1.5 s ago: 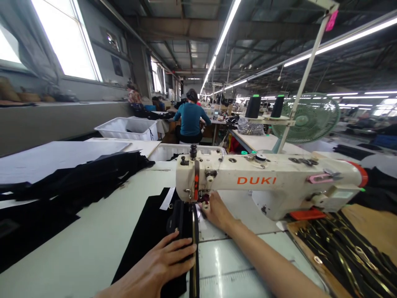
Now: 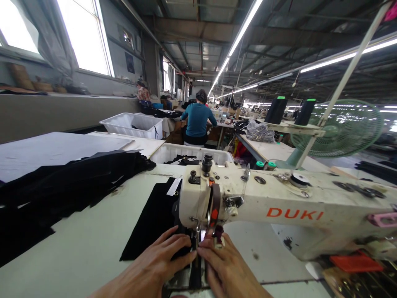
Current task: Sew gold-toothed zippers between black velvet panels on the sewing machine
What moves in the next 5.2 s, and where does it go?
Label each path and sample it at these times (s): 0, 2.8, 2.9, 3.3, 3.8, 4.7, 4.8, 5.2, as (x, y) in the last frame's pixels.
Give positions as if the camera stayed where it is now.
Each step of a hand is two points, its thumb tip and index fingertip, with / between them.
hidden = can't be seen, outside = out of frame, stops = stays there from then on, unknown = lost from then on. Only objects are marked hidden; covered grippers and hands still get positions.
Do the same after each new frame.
black velvet panel with leather trim and white label: (155, 223) (243, 280) (244, 278) (240, 271) (241, 272) (239, 267) stops
gold-toothed black zipper: (197, 248) (197, 281) (199, 280) (200, 275) (197, 276) (196, 271) stops
plain black velvet panel: hidden hidden (151, 276) (153, 269) (150, 271) (152, 265) stops
right hand: (210, 265)/(193, 252) outside/(191, 295) outside/(190, 294) (202, 269)/(196, 244) (203, 282)/(197, 261) stops

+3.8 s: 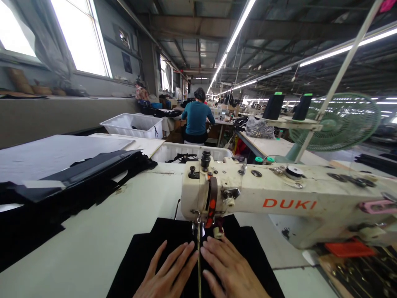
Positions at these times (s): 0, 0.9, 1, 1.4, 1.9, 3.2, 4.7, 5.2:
black velvet panel with leather trim and white label: (241, 261) (239, 257) (239, 257) (239, 256) (239, 247) outside outside (244, 273)
gold-toothed black zipper: (199, 265) (199, 261) (199, 261) (199, 261) (199, 253) (201, 295) outside (200, 267)
plain black velvet panel: (155, 261) (157, 256) (157, 255) (158, 256) (158, 247) outside outside (149, 277)
left hand: (188, 280)/(201, 257) (190, 280)/(202, 255) (190, 279)/(201, 255) (190, 277)/(202, 253) (191, 272)/(202, 242) outside outside unknown
right hand: (205, 271)/(199, 252) (204, 268)/(199, 250) (204, 269)/(199, 250) (204, 268)/(198, 250) (206, 251)/(197, 236) outside outside unknown

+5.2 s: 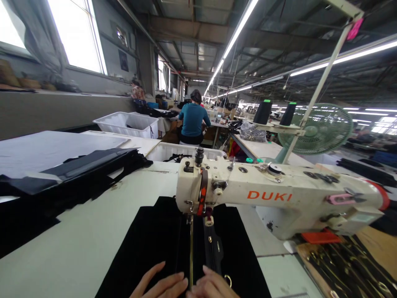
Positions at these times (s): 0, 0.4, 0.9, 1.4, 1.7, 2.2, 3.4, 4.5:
black velvet panel with leather trim and white label: (230, 257) (228, 240) (225, 226) (223, 223) (223, 221) (224, 219) (222, 217) (220, 213)
gold-toothed black zipper: (191, 253) (191, 238) (191, 223) (190, 219) (190, 217) (191, 217) (191, 217) (188, 204)
plain black velvet panel: (145, 261) (150, 240) (155, 219) (155, 215) (154, 213) (155, 211) (156, 209) (142, 207)

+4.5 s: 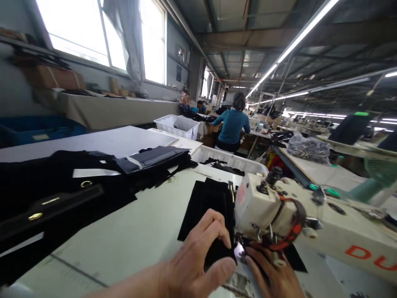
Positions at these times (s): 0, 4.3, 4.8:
black velvet panel with leather trim and white label: (53, 211) (53, 211) (16, 221)

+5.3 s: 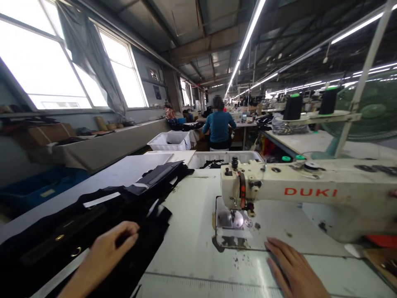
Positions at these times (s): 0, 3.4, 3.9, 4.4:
black velvet panel with leather trim and white label: (127, 257) (208, 258) (209, 249) (207, 252)
gold-toothed black zipper: hidden outside (256, 264) (254, 269)
left hand: (139, 235)/(142, 235) (257, 292)/(271, 286) (239, 263)/(249, 241) (237, 256)/(251, 241)
right hand: (271, 264)/(268, 245) outside (244, 251)/(248, 244) (244, 247)/(248, 255)

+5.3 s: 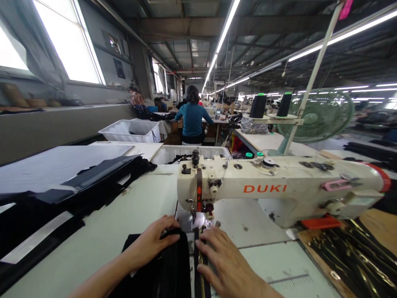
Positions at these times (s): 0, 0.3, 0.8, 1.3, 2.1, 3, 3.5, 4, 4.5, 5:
black velvet panel with leather trim and white label: (158, 269) (164, 258) (162, 253) (160, 252) (160, 249) (161, 239) (162, 239) (153, 275) (152, 261) (155, 253)
gold-toothed black zipper: (201, 272) (203, 265) (200, 262) (200, 259) (201, 254) (198, 243) (197, 243) (201, 276) (193, 286) (230, 244)
left hand: (179, 227)/(181, 229) (186, 245)/(191, 221) (187, 262)/(199, 232) (183, 264)/(199, 232) (178, 263)/(197, 233) (178, 250)/(196, 224) (178, 250)/(196, 222) outside/(200, 277) (161, 278)/(173, 252) (166, 279)/(179, 255)
right hand: (201, 267)/(194, 243) (203, 261)/(195, 243) (201, 263)/(195, 241) (200, 264)/(195, 242) (203, 253)/(195, 232) (198, 240)/(195, 222) (199, 244)/(195, 221) outside/(203, 271) outside (242, 244)/(236, 261)

